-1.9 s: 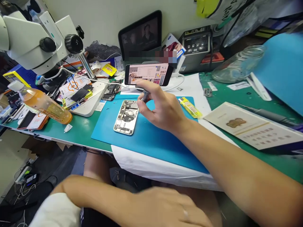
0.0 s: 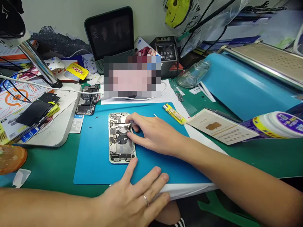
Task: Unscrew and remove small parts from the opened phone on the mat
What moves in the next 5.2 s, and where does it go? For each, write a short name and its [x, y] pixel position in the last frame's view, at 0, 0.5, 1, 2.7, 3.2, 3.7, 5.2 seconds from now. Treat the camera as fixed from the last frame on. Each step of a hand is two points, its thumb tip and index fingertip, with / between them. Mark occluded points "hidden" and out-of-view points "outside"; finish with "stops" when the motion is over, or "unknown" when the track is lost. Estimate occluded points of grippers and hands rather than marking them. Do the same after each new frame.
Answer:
opened white phone: [122, 138] [124, 137] [129, 137] [132, 136] stops
light silver precision screwdriver: [135, 127] [135, 124] [139, 124] [167, 105] [194, 110] [174, 113] [157, 119]
left hand: [156, 216]/[170, 195] outside/[170, 193] outside/[170, 195] [153, 215]/[171, 197] stops
right hand: [130, 132]/[127, 124] [134, 130]/[128, 123] [139, 129]/[131, 123] [171, 104]/[158, 102] [165, 107]/[162, 106] [151, 113]/[144, 110] [150, 104]/[148, 108]

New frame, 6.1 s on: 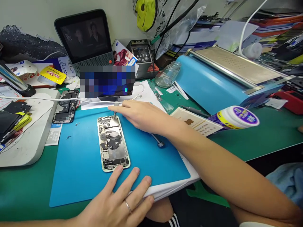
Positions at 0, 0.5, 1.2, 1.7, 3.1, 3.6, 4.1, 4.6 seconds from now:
light silver precision screwdriver: [115, 114] [121, 114] [126, 122] [130, 130] [124, 128] stops
dark gray precision screwdriver: [156, 139] [156, 139] [156, 139] [156, 139] [156, 139] [156, 139] [142, 127] [133, 120]
right hand: [125, 112]/[109, 108] [124, 112]/[119, 113] [128, 113]/[127, 117] [121, 116]/[116, 106] [130, 109]/[129, 108] [136, 121]/[136, 115] [133, 115]/[129, 118] [137, 116]/[123, 115]

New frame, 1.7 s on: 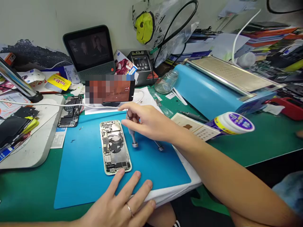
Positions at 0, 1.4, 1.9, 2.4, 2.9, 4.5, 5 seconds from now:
light silver precision screwdriver: [132, 134] [126, 132] stops
dark gray precision screwdriver: [158, 144] [158, 144] [158, 144] [143, 132] [135, 124] [119, 141] [109, 162]
left hand: [145, 226]/[154, 200] outside/[154, 200] outside/[155, 201] [147, 223]/[154, 201] [148, 226]/[154, 200] [145, 212]/[154, 198] [143, 221]/[156, 202]
right hand: [123, 120]/[118, 111] [132, 114]/[131, 113] [138, 125]/[138, 120] [135, 119]/[131, 123] [139, 121]/[126, 120] [124, 146]/[116, 131] [120, 169]/[112, 161]

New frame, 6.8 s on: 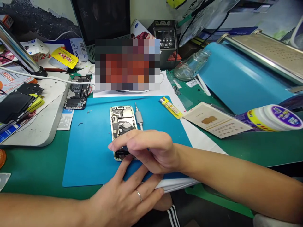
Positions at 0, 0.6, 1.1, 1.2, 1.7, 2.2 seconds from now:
left hand: [147, 205]/[163, 189] [144, 204]/[164, 191] [152, 201]/[162, 189] [152, 201]/[162, 189] [147, 194]/[160, 187] [147, 194]/[160, 187]
right hand: [133, 151]/[127, 153] [131, 153]/[116, 156] [128, 156]/[112, 156] [127, 159]/[112, 157] [121, 155]/[109, 156] [129, 162]/[109, 154]

